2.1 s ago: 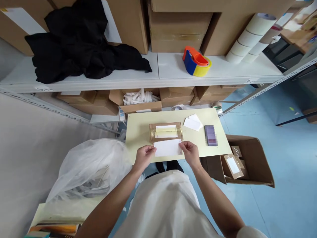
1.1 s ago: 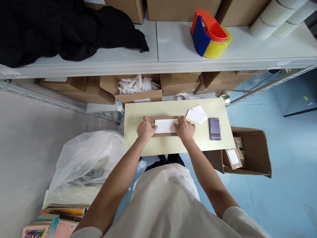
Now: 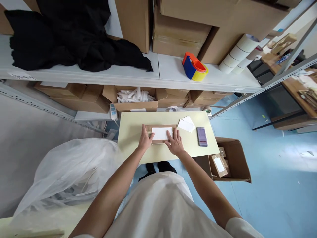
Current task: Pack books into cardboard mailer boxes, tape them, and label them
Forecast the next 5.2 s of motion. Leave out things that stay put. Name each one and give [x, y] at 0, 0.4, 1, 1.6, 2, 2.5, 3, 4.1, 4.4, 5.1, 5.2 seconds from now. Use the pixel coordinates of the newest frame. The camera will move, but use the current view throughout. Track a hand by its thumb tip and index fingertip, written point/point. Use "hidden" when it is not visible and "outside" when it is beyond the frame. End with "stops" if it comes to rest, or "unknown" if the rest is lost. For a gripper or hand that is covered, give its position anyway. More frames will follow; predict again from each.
white shipping label: [162, 134] [160, 133] [192, 144] [243, 162] [237, 152] [237, 152] hidden hidden hidden hidden hidden
small taped cardboard mailer box: [161, 134] [160, 133] [188, 144] [231, 161] [223, 144] stops
left hand: [154, 133]/[144, 124] [152, 131]/[147, 131] [203, 140]/[196, 134] [252, 154]/[244, 146] [217, 153]/[212, 150] [175, 171]/[170, 172] [160, 179]/[155, 174] outside outside outside outside
right hand: [166, 141]/[169, 131] [176, 135]/[176, 131] [225, 159]/[224, 156] [269, 180]/[273, 180] [238, 163]/[239, 156] [201, 145]/[201, 139] [184, 145]/[181, 138] outside outside outside outside

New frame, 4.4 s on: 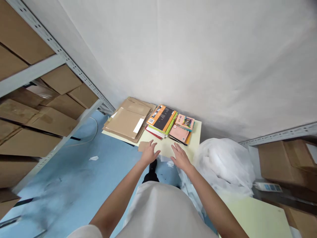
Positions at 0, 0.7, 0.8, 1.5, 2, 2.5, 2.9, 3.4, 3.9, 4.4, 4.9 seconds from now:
black and orange book: [161, 118] [163, 119] [160, 121] [156, 130] [173, 137] [244, 222] outside outside outside outside outside
left hand: [159, 150]/[157, 143] [153, 126]/[152, 120] [151, 129]/[151, 122] [146, 132]/[145, 132] [164, 144]/[165, 135] [237, 234]/[237, 216] outside outside outside outside outside
right hand: [172, 157]/[171, 145] [162, 134]/[161, 126] [162, 135]/[160, 128] [162, 136]/[163, 136] [177, 146]/[178, 145] [216, 234]/[226, 222] outside outside outside outside unknown

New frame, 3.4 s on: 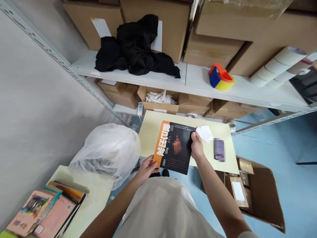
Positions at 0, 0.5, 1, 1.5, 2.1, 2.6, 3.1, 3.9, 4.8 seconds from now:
black and orange book: [174, 147] [171, 134] [172, 131] [172, 127] [162, 122] [169, 124] [175, 131] [170, 129] [167, 127]
left hand: [159, 161]/[160, 155] [152, 146]/[152, 141] [158, 146]/[154, 135] [157, 140]/[160, 133] [151, 136]/[151, 133] [150, 134]/[148, 132] [154, 141]/[155, 140] [154, 139]/[157, 140] [152, 126]/[153, 125]
right hand: [193, 131]/[189, 132] [191, 123]/[189, 125] [193, 117]/[191, 114] [194, 111]/[193, 110] [191, 113]/[194, 107] [192, 115]/[192, 112] [195, 120]/[194, 115] [186, 114]/[182, 114] [180, 128]/[178, 123]

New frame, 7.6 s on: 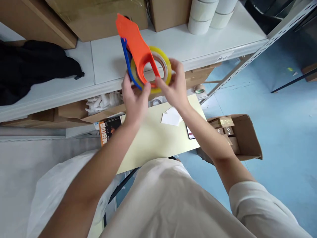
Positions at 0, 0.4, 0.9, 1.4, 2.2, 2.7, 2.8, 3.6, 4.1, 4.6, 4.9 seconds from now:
orange and blue tape dispenser with yellow tape: [145, 59] [173, 135] stops
white foam wrapping sheet: hidden hidden hidden hidden hidden hidden hidden [89, 196] [78, 202] [90, 196] [94, 195]
left hand: [155, 97]/[138, 80] [171, 142]/[166, 133] [171, 144]/[168, 137] [171, 143]/[169, 137] [150, 154]/[149, 150] [91, 187]/[94, 185] [87, 191]/[90, 186] [78, 190]/[82, 187] [64, 204]/[73, 196] [89, 200]/[88, 194] [87, 198]/[92, 192]
right hand: [160, 90]/[171, 70] [176, 140]/[180, 131] [177, 141]/[181, 134] [179, 140]/[181, 134] [172, 133]/[173, 124] [114, 167]/[111, 169] [103, 175]/[101, 178] [84, 187]/[86, 185] [79, 192]/[80, 191] [92, 189]/[92, 192] [91, 189]/[92, 190]

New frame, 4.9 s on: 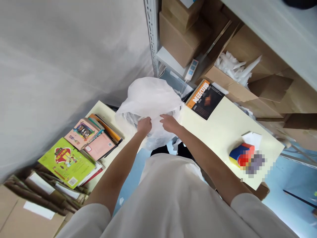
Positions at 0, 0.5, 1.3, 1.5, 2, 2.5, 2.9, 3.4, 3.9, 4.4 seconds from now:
white foam wrapping sheet: [157, 127] [154, 123] [164, 122] [169, 121] [180, 119] [309, 175] [292, 165] [226, 150] [216, 141] [214, 143]
left hand: [149, 123]/[151, 122] [143, 124]/[149, 120] [141, 97]/[137, 96] [146, 103]/[142, 79] [191, 80]/[186, 73] [283, 129]/[258, 118] [229, 135]/[237, 128] [194, 131]/[196, 127] [185, 123]/[184, 119] [202, 139]/[201, 131]
right hand: [164, 123]/[159, 123] [159, 119]/[155, 119] [192, 96]/[188, 98] [198, 105]/[185, 107] [191, 146]/[184, 139] outside outside [261, 165]/[263, 163] [248, 150]/[246, 149] [239, 151]/[242, 146]

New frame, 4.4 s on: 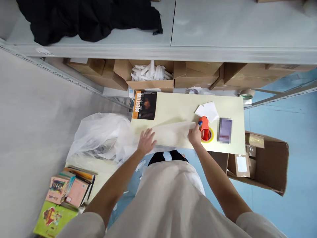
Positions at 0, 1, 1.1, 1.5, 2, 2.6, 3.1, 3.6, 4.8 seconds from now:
black and orange book: [145, 105] [144, 104] [144, 104] [145, 104] [175, 130] [177, 133] [176, 133] [179, 130] [165, 119]
white foam wrapping sheet: [163, 136] [153, 131] [153, 131] [153, 131] [153, 131] [153, 131] [153, 131] [152, 133] [161, 122]
left hand: [154, 138]/[153, 131] [140, 115]/[137, 110] [138, 113]/[137, 111] [136, 110]/[136, 110] [163, 140]/[163, 138] [166, 143]/[168, 134] [167, 148]/[171, 138] [175, 147]/[173, 135] [155, 123]/[156, 122]
right hand: [192, 129]/[195, 123] [155, 119]/[160, 113] [151, 115]/[156, 110] [152, 111]/[153, 109] [184, 141]/[185, 136] [186, 142]/[191, 136] [185, 139]/[188, 135] [188, 136]/[190, 132] [173, 125]/[175, 122]

